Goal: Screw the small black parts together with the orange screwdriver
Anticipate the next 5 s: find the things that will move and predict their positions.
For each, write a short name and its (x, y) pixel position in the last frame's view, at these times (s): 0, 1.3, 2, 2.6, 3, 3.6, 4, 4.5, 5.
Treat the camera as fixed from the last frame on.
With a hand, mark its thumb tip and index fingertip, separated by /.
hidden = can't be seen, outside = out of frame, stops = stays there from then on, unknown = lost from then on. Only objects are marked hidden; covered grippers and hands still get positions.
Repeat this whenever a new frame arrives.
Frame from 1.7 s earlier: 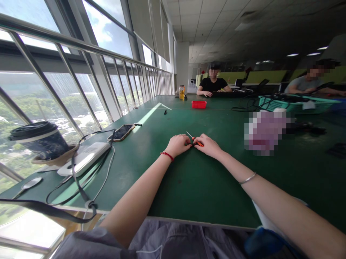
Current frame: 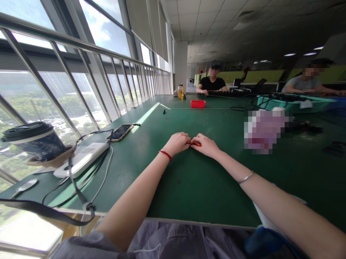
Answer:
orange screwdriver: (194, 142) (193, 142) (198, 141) (204, 131) (204, 132) (204, 134) stops
right hand: (192, 146)/(191, 145) (192, 147)/(192, 146) (198, 149)/(196, 144) (203, 126)/(206, 129) (203, 126)/(206, 129) (201, 128)/(204, 129) stops

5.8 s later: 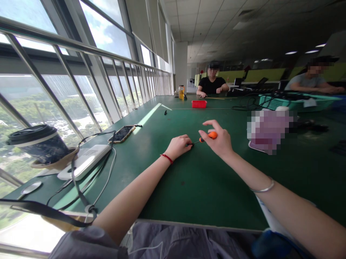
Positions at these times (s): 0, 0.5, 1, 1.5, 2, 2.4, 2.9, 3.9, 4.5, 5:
small black part: (191, 145) (191, 145) (191, 144) (194, 140) (193, 142) (190, 145) (175, 134) (133, 139) (134, 139) (146, 138)
left hand: (190, 146)/(191, 145) (190, 146)/(191, 146) (190, 144)/(190, 145) (192, 142)/(191, 142) (195, 144)/(193, 142) (190, 145)/(190, 145) (176, 137)/(176, 137) (133, 136)/(130, 136) (134, 138)/(131, 137) (148, 139)/(147, 138)
right hand: (200, 131)/(203, 128) (200, 133)/(202, 133) (203, 131)/(202, 138) (197, 143)/(196, 138) (198, 143)/(196, 141) (205, 136)/(202, 135) (205, 139)/(202, 138) (205, 140)/(202, 140) (204, 140)/(202, 140) (204, 135)/(203, 136)

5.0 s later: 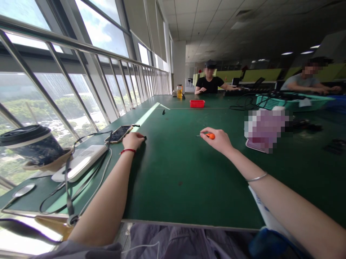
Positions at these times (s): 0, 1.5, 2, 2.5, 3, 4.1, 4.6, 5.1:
orange screwdriver: (206, 135) (211, 131) stops
small black part: (144, 138) (197, 148) stops
left hand: (146, 139)/(144, 138) (197, 151)/(198, 149) (198, 149)/(198, 149) (196, 148)/(198, 149) (196, 149)/(198, 149) stops
right hand: (201, 135)/(201, 136) (207, 124)/(215, 129) (208, 124)/(215, 129) (209, 123)/(214, 128) (210, 127)/(212, 120) (211, 124)/(213, 117) (209, 125)/(211, 119) (208, 123)/(212, 125)

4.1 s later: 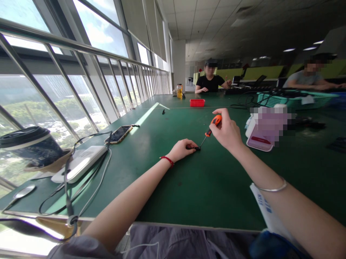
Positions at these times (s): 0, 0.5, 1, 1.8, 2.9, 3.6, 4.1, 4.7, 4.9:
right hand: (210, 123)/(212, 116) (208, 124)/(210, 118) (206, 122)/(211, 124) (202, 127)/(206, 118) (200, 129)/(204, 125) (202, 131)/(207, 117) (201, 130)/(207, 117) (199, 128)/(207, 123) (201, 130)/(205, 121)

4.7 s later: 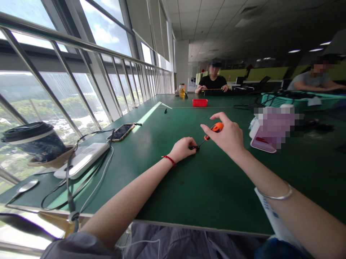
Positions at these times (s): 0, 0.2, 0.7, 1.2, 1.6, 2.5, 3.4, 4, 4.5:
orange screwdriver: (211, 134) (209, 133) (207, 131) (208, 132) (210, 134) (207, 136) (205, 133) (205, 133) (203, 132)
right hand: (203, 127)/(211, 122) (205, 129)/(209, 120) (203, 129)/(206, 120) (204, 130)/(206, 122) (204, 127)/(209, 133) (201, 131)/(206, 136) (200, 133)/(206, 118) stops

